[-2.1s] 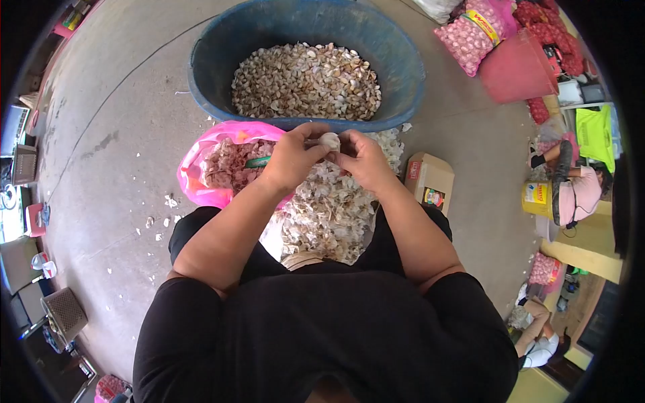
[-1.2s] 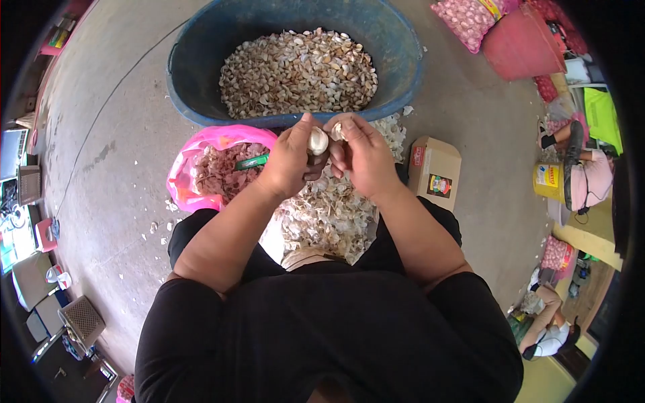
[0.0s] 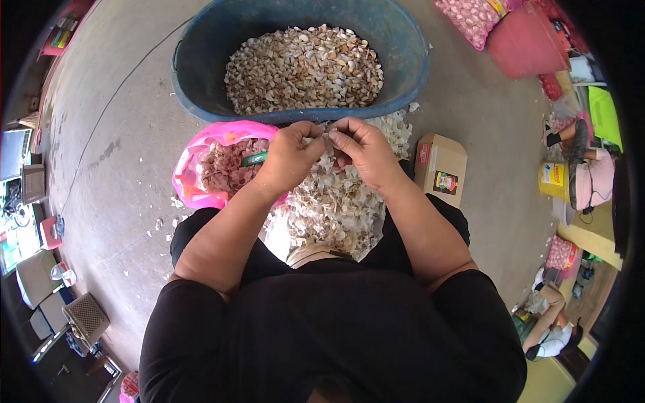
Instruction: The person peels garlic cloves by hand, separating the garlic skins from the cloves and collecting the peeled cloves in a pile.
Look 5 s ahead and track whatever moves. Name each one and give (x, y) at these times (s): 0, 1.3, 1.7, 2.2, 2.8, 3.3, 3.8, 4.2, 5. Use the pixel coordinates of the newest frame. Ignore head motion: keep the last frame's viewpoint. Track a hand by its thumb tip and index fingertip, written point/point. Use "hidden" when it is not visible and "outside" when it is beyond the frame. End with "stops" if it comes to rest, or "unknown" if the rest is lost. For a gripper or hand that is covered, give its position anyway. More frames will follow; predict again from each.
partly peeled garlic bulb: (324, 142) hidden (326, 137) (335, 140) (345, 144) (350, 146) (361, 148) (365, 122) (353, 149)
garlic clove: hidden hidden hidden hidden hidden hidden (324, 144) (307, 70) hidden
left hand: (323, 142)/(322, 141) (320, 121)/(334, 138) (311, 113)/(331, 136) (322, 125)/(339, 139) (307, 110)/(316, 116) (326, 135)/(328, 131) (319, 125)/(325, 133) (299, 56)/(301, 53) (351, 153)/(345, 142)
right hand: (333, 134)/(328, 136) (324, 141)/(334, 139) (346, 124)/(348, 127) (329, 138)/(336, 141) (322, 148)/(335, 149) (328, 150)/(334, 145) (338, 154)/(340, 152) (383, 102)/(357, 112) (352, 164)/(359, 145)

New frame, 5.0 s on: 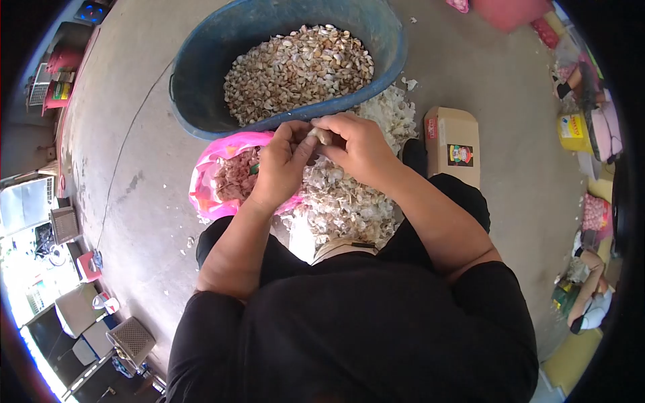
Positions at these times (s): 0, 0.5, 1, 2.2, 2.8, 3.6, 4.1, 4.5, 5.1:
partly peeled garlic bulb: (321, 135) (294, 137) (291, 133) (299, 130) (305, 139) (290, 131) (298, 127) (298, 126) (293, 129)
left hand: (319, 139)/(314, 131) (287, 128)/(289, 135) (295, 126)/(292, 129) (304, 138)/(302, 121) (307, 150)/(306, 130) (294, 136)/(294, 126) (295, 128)/(300, 127) (292, 126)/(296, 132) (280, 117)/(297, 127)
right hand: (324, 149)/(324, 129) (300, 130)/(297, 132) (300, 144)/(310, 140) (307, 138)/(313, 124) (311, 130)/(317, 128) (320, 106)/(318, 105) (298, 129)/(311, 137) (301, 126)/(311, 137) (297, 122)/(302, 134)

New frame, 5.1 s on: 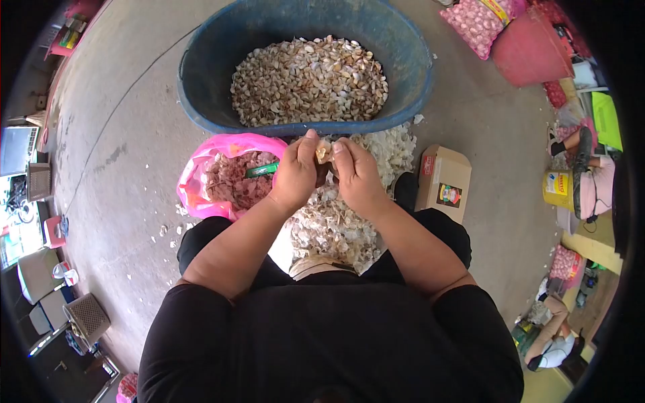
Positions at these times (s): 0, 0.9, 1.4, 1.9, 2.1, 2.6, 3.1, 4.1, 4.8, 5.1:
partly peeled garlic bulb: (324, 151) (336, 165) (334, 105) hidden hidden hidden hidden hidden hidden hidden
whole white garlic bulb: hidden hidden hidden hidden hidden (163, 175) (166, 165) (247, 150) (248, 145) (239, 144)
green utility knife: (262, 170) (262, 170) (262, 170) (262, 170) (262, 170) (262, 170) (236, 172) (296, 162) (292, 158) (272, 159)
left hand: (311, 134)/(324, 148) (326, 156)/(327, 161) (312, 207)/(307, 191) (226, 230)/(220, 215) (206, 221)/(201, 207) (160, 166)/(171, 165) (145, 153)/(167, 152) (229, 118)/(255, 141) (223, 114)/(251, 126) (207, 117)/(244, 123)
right hand: (333, 147)/(332, 159) (328, 170)/(330, 168) (346, 84)/(320, 101) (228, 165)/(223, 153) (229, 158)/(229, 150) (194, 172)/(197, 174) (244, 174)/(248, 170) (325, 184)/(300, 154) (313, 171)/(290, 144) (289, 177)/(271, 147)

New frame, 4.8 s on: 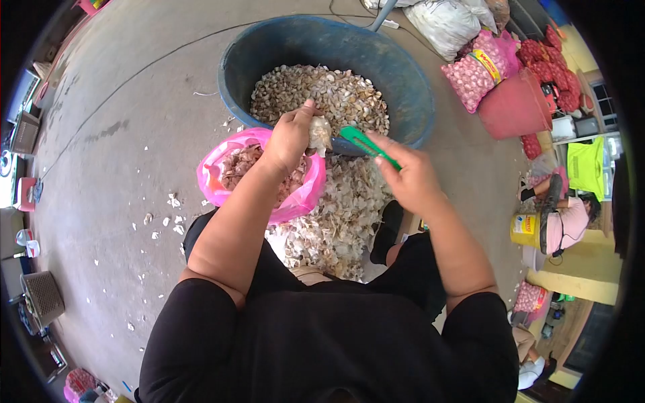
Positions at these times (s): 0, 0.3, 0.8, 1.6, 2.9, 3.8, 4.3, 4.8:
whole white garlic bulb: (319, 133) (317, 129) (292, 118) (353, 140) (371, 153) (366, 156) stops
green utility knife: (368, 146) (354, 143) (301, 179) hidden (291, 167) stops
left hand: (308, 101)/(323, 119) (302, 97)/(323, 114) (271, 92)/(292, 100) (348, 114)/(358, 131) (378, 165)/(374, 151) (371, 169)/(366, 151) (366, 174)/(365, 155) (370, 166)/(366, 152)
right hand: (381, 159)/(373, 135) (365, 159)/(359, 134) (313, 157)/(312, 149) (359, 194)/(364, 193) (385, 160)/(389, 159) (380, 160)/(379, 158) stops

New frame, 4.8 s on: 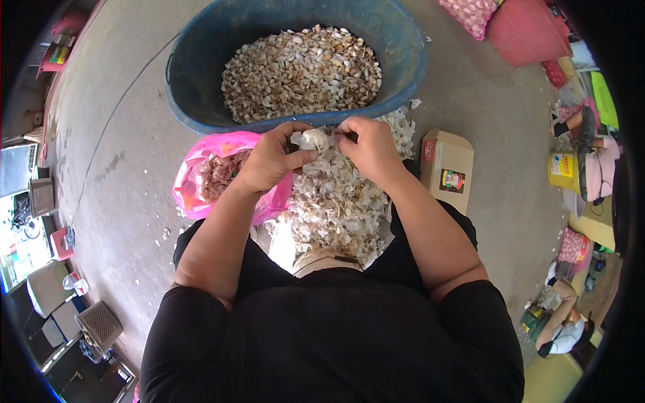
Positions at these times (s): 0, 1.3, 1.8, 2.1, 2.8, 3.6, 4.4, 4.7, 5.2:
right hand: (339, 140)/(341, 137) (327, 144)/(326, 133) (330, 147)/(328, 142) (332, 151)/(333, 146) (329, 144)/(330, 137) (331, 152)/(330, 148) (326, 141)/(323, 131) (327, 145)/(326, 136) (341, 138)/(335, 133)

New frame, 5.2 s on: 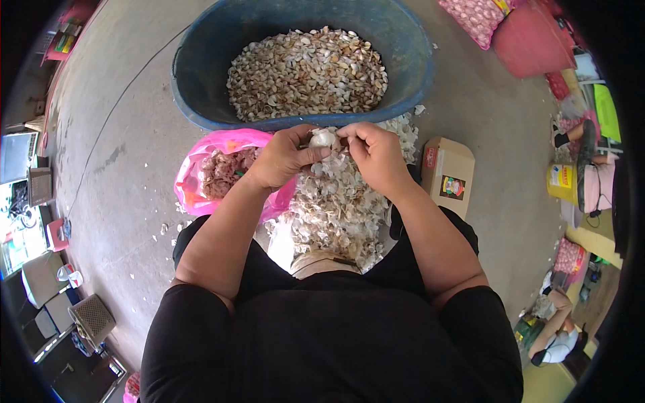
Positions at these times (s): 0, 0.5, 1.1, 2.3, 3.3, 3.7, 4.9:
whole white garlic bulb: (324, 141) (321, 143) (324, 142) (324, 138) (326, 135) (323, 139) (352, 245)
left hand: (328, 146)/(329, 140) (323, 131)/(328, 141) (328, 139)/(332, 136) (332, 151)/(330, 133) (315, 121)/(333, 127) (301, 107)/(318, 126) (319, 229)/(348, 237)
right hand: (350, 140)/(344, 135) (338, 144)/(337, 138) (341, 144)/(342, 139) (340, 144)/(340, 136) (326, 126)/(337, 132) (328, 126)/(330, 128) (345, 266)/(363, 237)

